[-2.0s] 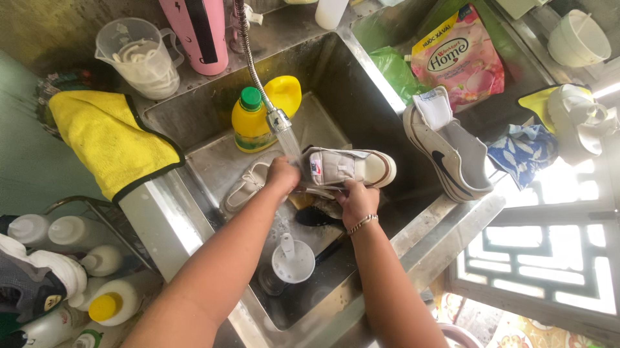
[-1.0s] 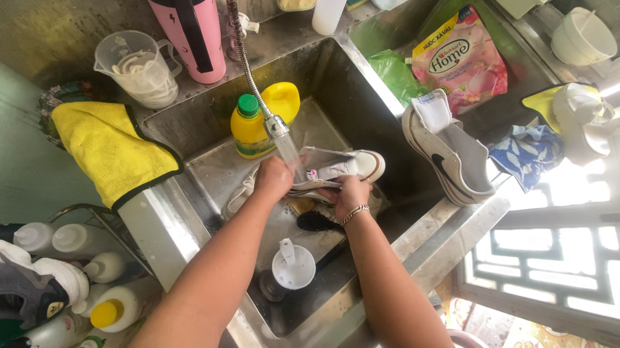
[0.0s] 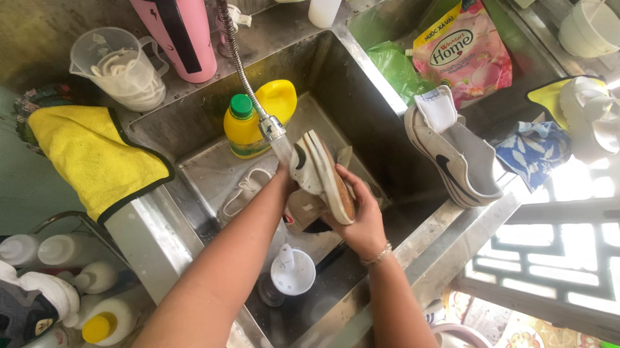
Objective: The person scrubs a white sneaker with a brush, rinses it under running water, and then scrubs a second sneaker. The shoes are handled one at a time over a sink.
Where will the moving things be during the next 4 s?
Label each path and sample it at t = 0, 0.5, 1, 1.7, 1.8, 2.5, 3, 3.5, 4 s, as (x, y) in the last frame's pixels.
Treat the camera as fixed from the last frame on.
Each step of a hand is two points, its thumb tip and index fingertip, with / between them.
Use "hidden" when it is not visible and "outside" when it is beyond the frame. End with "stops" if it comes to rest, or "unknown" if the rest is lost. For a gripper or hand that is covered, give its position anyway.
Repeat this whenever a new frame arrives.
white sneaker with black swoosh: (320, 179) (321, 178) (317, 192) (318, 190) (319, 191) (324, 186) (320, 189) (321, 188) (309, 171)
left hand: (296, 144)/(312, 143) (305, 179)/(298, 173) (281, 167)/(282, 160) (299, 161)/(289, 158) (307, 167)/(284, 157) (300, 173)/(307, 149) (311, 166)/(287, 162) (288, 162)/(287, 162) (286, 142)/(291, 131)
right hand: (321, 217)/(339, 171) (337, 178)/(327, 182) (330, 207)/(320, 209) (348, 196)/(330, 200) (347, 196)/(329, 200) (345, 193)/(335, 192) (350, 195)/(332, 199) (348, 196)/(335, 193) (337, 212)/(335, 172)

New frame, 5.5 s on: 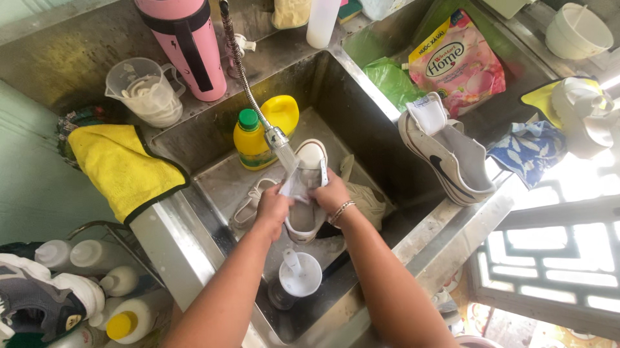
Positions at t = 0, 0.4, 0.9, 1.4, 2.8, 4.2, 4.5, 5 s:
white sneaker with black swoosh: (306, 188) (305, 185) (311, 173) (311, 171) (309, 169) (312, 173) (326, 163) (340, 163)
left hand: (291, 201)/(294, 187) (292, 186)/(287, 182) (296, 186)/(290, 170) (305, 179)/(302, 174) (313, 163)/(308, 161) (309, 161)/(305, 179) (287, 169)/(274, 166) (302, 187)/(306, 183)
right hand: (307, 191)/(309, 173) (308, 194)/(309, 177) (312, 164)/(317, 161) (314, 167)/(322, 158) (317, 165)/(317, 160) (315, 165)/(327, 162) (334, 153)/(347, 158) (351, 154)/(364, 167)

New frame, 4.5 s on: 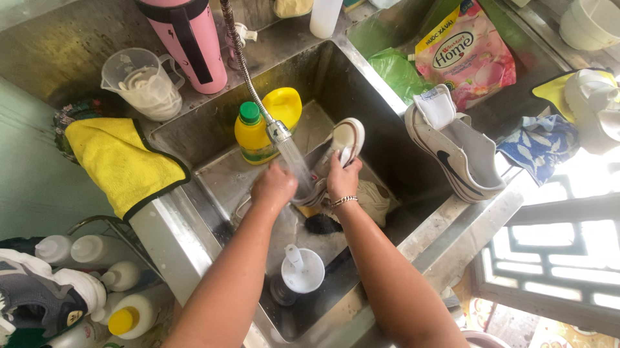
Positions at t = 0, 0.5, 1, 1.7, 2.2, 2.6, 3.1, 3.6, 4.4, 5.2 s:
white sneaker with black swoosh: (327, 160) (343, 161) (343, 160) (349, 177) (353, 143) (333, 166) (331, 166) (333, 162) (311, 172) (317, 167)
left hand: (288, 167)/(275, 163) (303, 186)/(307, 182) (308, 162)/(304, 177) (319, 159)/(325, 138) (330, 169)/(324, 153) (303, 155)/(303, 171) (298, 161)/(312, 168) (298, 150)/(309, 158) (287, 163)/(291, 175) (315, 157)/(312, 175)
right hand: (336, 151)/(350, 156) (353, 152)/(367, 165) (355, 156)/(365, 164) (345, 183)/(379, 166) (358, 149)/(381, 140) (343, 155)/(360, 162) (346, 148)/(351, 155) (347, 147)/(351, 152) (310, 165)/(308, 163) (320, 165)/(317, 158)

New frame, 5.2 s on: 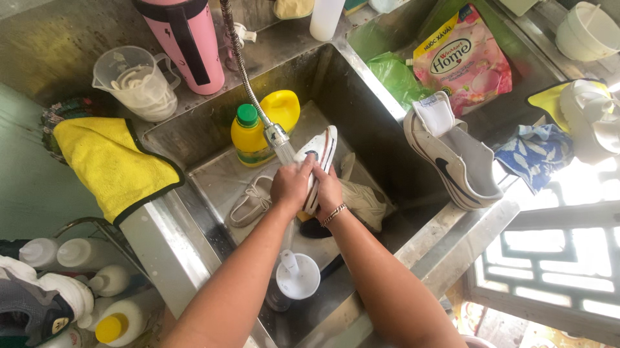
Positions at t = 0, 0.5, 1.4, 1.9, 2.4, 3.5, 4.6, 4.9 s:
left hand: (313, 157)/(309, 174) (312, 155)/(314, 171) (317, 158)/(305, 177) (311, 157)/(307, 169) (319, 167)/(316, 162) (320, 169)/(315, 156) (316, 155)/(302, 178) (317, 156)/(305, 174)
right hand: (317, 164)/(315, 157) (317, 165)/(317, 156) (317, 165)/(303, 170) (313, 167)/(302, 173) (316, 163)/(304, 168) (320, 160)/(306, 166) (314, 160)/(297, 169) (315, 162)/(302, 166)

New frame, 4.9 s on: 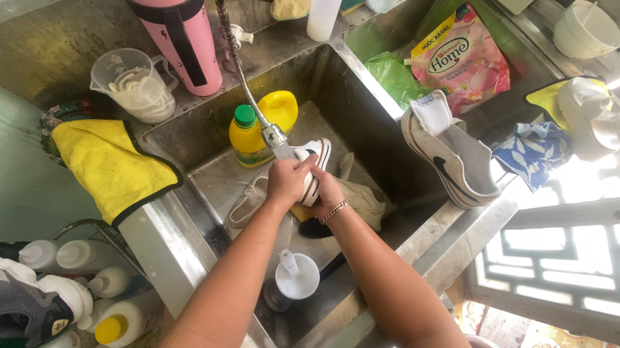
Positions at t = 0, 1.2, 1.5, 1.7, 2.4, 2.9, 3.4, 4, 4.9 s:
white sneaker with black swoosh: (310, 170) (308, 159) (311, 172) (314, 172) (330, 140) (334, 146) (326, 165) (304, 181) (301, 182)
left hand: (314, 157)/(303, 176) (288, 175)/(296, 164) (289, 181)/(301, 166) (296, 185)/(305, 158) (292, 167)/(305, 166) (302, 177)/(305, 170) (299, 178)/(297, 172) (303, 162)/(303, 161) (292, 171)/(295, 165)
right hand: (313, 164)/(300, 168) (311, 159)/(306, 153) (316, 151)/(305, 161) (310, 161)/(307, 167) (324, 159)/(328, 143) (332, 164)/(342, 140) (330, 167)/(346, 143) (303, 189)/(302, 181) (294, 188)/(295, 183)

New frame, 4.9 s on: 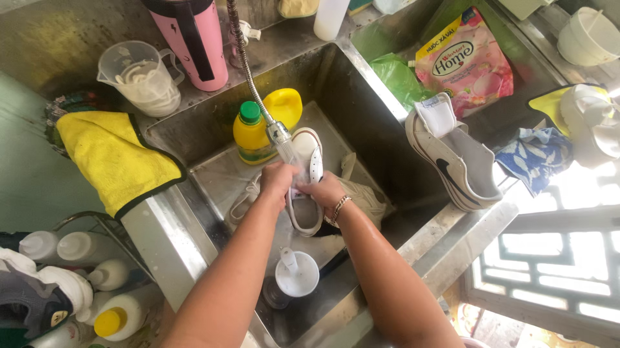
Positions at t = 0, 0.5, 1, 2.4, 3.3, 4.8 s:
white sneaker with black swoosh: (305, 180) (308, 180) (303, 184) (302, 194) (308, 182) (343, 164)
left hand: (297, 169)/(300, 163) (297, 170)/(300, 163) (298, 175)/(293, 170) (292, 184)/(289, 186) (296, 171)/(298, 166) (314, 163)/(331, 162)
right hand: (298, 186)/(299, 181) (303, 189)/(305, 180) (302, 192)/(304, 191) (303, 195)/(305, 200) (305, 185)/(313, 187) (340, 157)/(347, 149)

